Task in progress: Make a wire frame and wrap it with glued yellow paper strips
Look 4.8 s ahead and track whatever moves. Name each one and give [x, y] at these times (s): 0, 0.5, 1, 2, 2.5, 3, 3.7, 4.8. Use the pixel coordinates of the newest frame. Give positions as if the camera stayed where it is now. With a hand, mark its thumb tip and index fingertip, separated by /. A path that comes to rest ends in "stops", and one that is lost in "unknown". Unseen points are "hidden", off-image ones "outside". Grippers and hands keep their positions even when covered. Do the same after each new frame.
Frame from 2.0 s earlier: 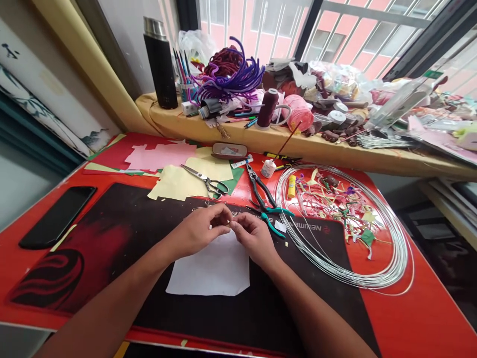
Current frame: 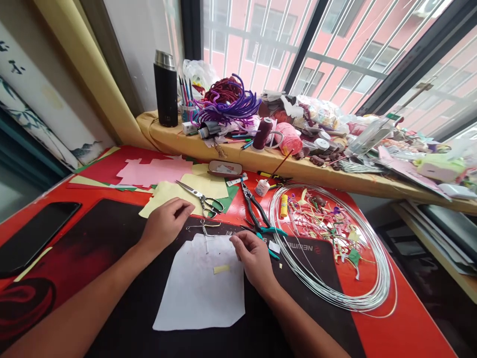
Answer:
thin red-handled brush: [279, 166] [279, 166] [283, 161] [295, 158] [292, 165] [283, 229] [278, 256] [272, 256]
left hand: [192, 206]/[192, 212] [193, 208]/[191, 214] [194, 210]/[192, 215] [194, 210]/[193, 216] [194, 210]/[193, 215] [192, 210]/[193, 214] [211, 275]/[213, 275] [209, 276]/[215, 274]
right hand: [232, 237]/[232, 245] [273, 177]/[279, 174] [273, 166]/[269, 172] [285, 159]/[280, 166] [288, 161]/[282, 167] [272, 230]/[261, 235] [258, 253]/[252, 266] [252, 255]/[248, 267]

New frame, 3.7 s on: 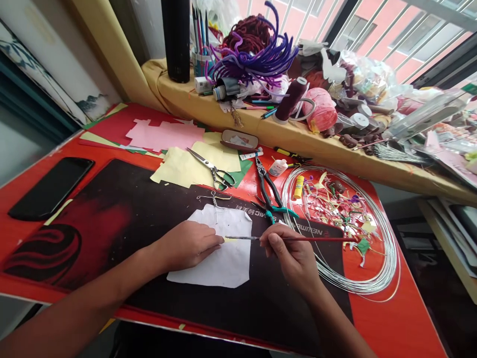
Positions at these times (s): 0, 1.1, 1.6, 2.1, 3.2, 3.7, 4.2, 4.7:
thin red-handled brush: [292, 239] [285, 238] [315, 225] [340, 197] [346, 162] [334, 171] [326, 181] [320, 186]
small glue bottle: [278, 168] [278, 168] [278, 168] [278, 168] [275, 167] [262, 174] [257, 182] [249, 186]
left hand: [219, 244]/[220, 244] [217, 244]/[222, 243] [217, 243]/[221, 242] [218, 237]/[227, 235] [279, 171]/[275, 168] [268, 177]/[263, 174] [262, 183]/[257, 180] [256, 186]/[249, 185]
right hand: [271, 233]/[263, 244] [263, 233]/[257, 243] [291, 216]/[281, 226] [326, 185]/[311, 192] [341, 147]/[324, 158] [327, 158]/[310, 168] [318, 169]/[301, 178] [320, 175]/[304, 182]

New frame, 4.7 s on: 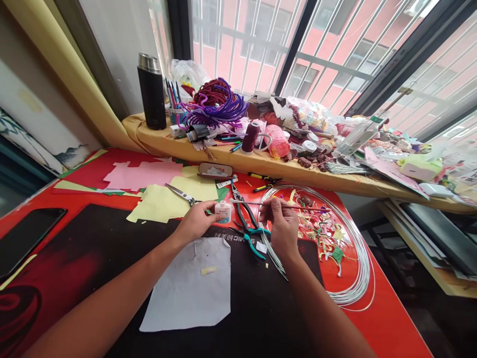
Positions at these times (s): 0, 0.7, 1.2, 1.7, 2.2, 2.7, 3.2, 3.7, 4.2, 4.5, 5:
thin red-handled brush: [277, 206] [270, 214] [269, 217] [266, 225] [264, 228] [265, 229] [265, 232] [263, 232] [263, 226] stops
small glue bottle: [223, 213] [218, 218] [214, 218] [216, 222] [212, 222] [213, 224] [211, 222] [212, 224] stops
left hand: [228, 213]/[225, 211] [223, 218]/[219, 215] [218, 219]/[215, 215] [219, 223]/[217, 221] [217, 221]/[214, 219] [217, 224]/[215, 222] [214, 222]/[212, 218] [216, 225]/[215, 221] stops
right hand: [274, 197]/[265, 204] [264, 207]/[256, 214] [264, 210]/[256, 215] [262, 213]/[252, 223] [255, 217]/[247, 228] [255, 218]/[246, 223] [254, 222]/[247, 230] [251, 222]/[245, 228] [261, 217]/[250, 222] [261, 216]/[251, 224] [265, 214]/[252, 224]

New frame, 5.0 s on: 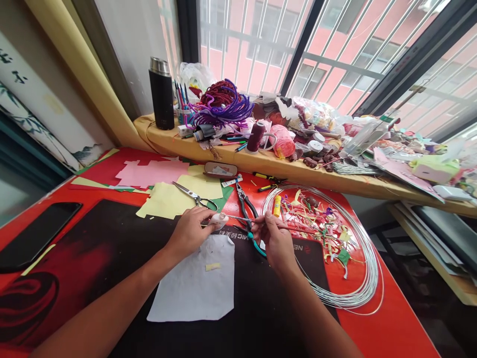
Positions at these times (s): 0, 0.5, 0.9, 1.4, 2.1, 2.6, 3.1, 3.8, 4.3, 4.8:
thin red-handled brush: [271, 224] [273, 223] [293, 224] [295, 233] [261, 248] [253, 249] [255, 248] [298, 211] [305, 187] [300, 191]
small glue bottle: [218, 222] [220, 218] [247, 193] [259, 194] stops
left hand: [219, 223]/[218, 221] [222, 221]/[221, 220] [249, 195]/[246, 192] [252, 196]/[254, 182] [205, 266]/[207, 272] [205, 266]/[207, 271] [205, 266]/[206, 271] [217, 242]/[221, 239] [257, 198]/[258, 188] [255, 195]/[256, 193]
right hand: [269, 212]/[256, 222] [273, 210]/[261, 220] [298, 213]/[282, 221] [295, 228]/[287, 230] [247, 245]/[243, 258] [236, 247]/[232, 260] [238, 246]/[235, 258] [288, 203]/[279, 211] [304, 177]/[293, 186] [299, 181]/[289, 190]

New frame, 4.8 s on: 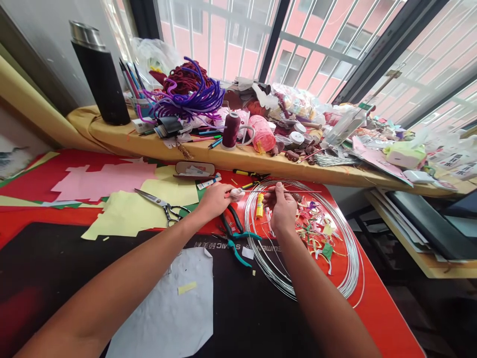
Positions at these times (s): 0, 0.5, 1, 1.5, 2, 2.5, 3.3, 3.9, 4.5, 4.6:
thin red-handled brush: [282, 191] [284, 194] [269, 199] [249, 235] [232, 266] [231, 264] [243, 226] [243, 201] [246, 207] [244, 208]
small glue bottle: [236, 194] [231, 195] [212, 201] [202, 213] [197, 217] [197, 217] [197, 217] [199, 213] [198, 217] [197, 219]
left hand: [236, 197]/[237, 194] [232, 197]/[232, 195] [212, 203]/[212, 196] [200, 217]/[203, 200] [180, 283]/[178, 290] [180, 289]/[179, 293] [182, 239]/[186, 230] [207, 215]/[207, 213] [201, 219]/[207, 216] [200, 221]/[206, 218]
right hand: [280, 180]/[271, 190] [286, 184]/[274, 193] [280, 189]/[271, 198] [241, 230]/[236, 239] [213, 267]/[210, 282] [212, 265]/[210, 280] [238, 217]/[232, 228] [245, 190]/[237, 201] [244, 197]/[240, 207] [244, 198]/[240, 207]

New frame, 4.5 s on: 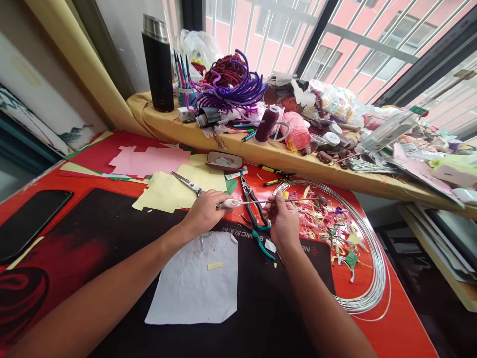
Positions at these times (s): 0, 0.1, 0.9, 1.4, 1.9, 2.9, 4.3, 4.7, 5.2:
thin red-handled brush: [277, 201] [276, 201] [275, 208] [284, 218] [278, 228] [261, 254] [274, 253] [265, 252] [297, 215]
left hand: [231, 206]/[237, 204] [230, 208]/[236, 206] [229, 214]/[233, 212] [234, 205]/[234, 202] [230, 199]/[229, 180] [207, 267]/[210, 270] [208, 267]/[210, 272] [208, 267]/[209, 270] [222, 210]/[225, 196]
right hand: [278, 191]/[270, 200] [278, 192]/[271, 200] [281, 197]/[271, 206] [285, 209]/[275, 217] [278, 219]/[268, 228] [247, 250]/[242, 261] [259, 247]/[253, 260] [249, 247]/[244, 260] [286, 206]/[275, 217]

